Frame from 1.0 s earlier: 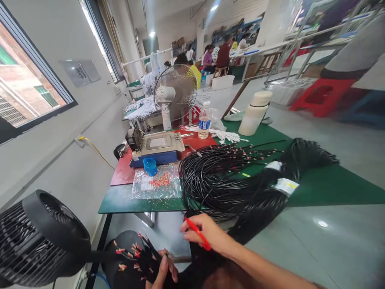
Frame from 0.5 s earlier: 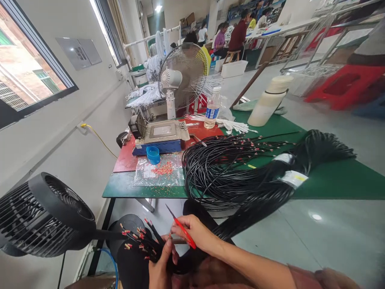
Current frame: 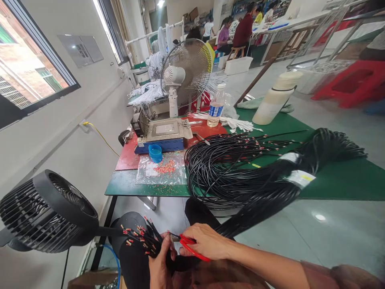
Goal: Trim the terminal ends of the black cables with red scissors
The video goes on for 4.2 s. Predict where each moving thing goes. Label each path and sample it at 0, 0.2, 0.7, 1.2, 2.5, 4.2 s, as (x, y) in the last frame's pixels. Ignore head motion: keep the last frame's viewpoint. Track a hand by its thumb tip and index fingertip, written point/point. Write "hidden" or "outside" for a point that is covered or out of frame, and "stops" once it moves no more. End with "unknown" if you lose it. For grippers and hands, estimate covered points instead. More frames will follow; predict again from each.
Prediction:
red-handled scissors: (188, 243) (188, 243) (187, 241) (177, 228) (180, 238) (180, 238)
right hand: (180, 252)/(193, 253) (182, 247)/(193, 254) (184, 246)/(197, 250) (166, 229)/(175, 242) (167, 240)/(175, 249) (170, 236)/(173, 253)

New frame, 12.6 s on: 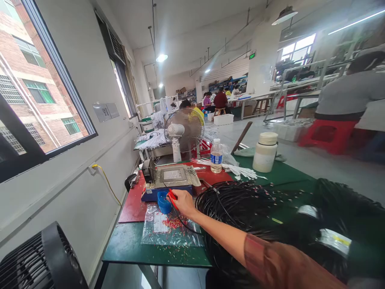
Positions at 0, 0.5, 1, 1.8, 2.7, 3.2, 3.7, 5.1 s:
red-handled scissors: (172, 198) outside outside outside outside outside outside outside
right hand: (169, 196)/(173, 201) outside outside outside outside outside outside outside

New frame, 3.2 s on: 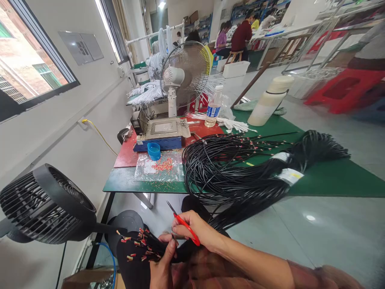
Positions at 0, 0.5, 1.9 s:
red-handled scissors: (183, 224) (186, 237) (189, 232)
left hand: (173, 240)/(173, 243) (170, 239)/(169, 239) (170, 240)/(171, 235)
right hand: (174, 229)/(178, 236) (178, 245)/(181, 250) (190, 226)/(191, 228)

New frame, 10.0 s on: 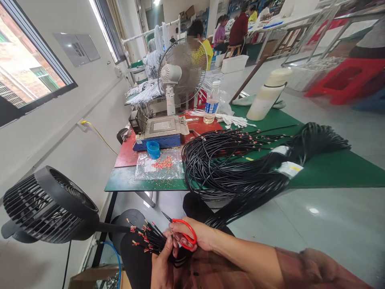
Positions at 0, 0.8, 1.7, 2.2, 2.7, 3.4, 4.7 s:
left hand: (170, 236)/(174, 239) (172, 240)/(175, 247) (169, 235)/(170, 235) (170, 235)/(172, 241) (169, 234)/(174, 243) (171, 234)/(175, 242) (171, 234)/(173, 236)
right hand: (169, 225)/(177, 242) (172, 232)/(180, 242) (171, 231)/(176, 244) (170, 223)/(178, 235) (171, 221)/(176, 233) (170, 223)/(176, 234) (173, 225)/(177, 236)

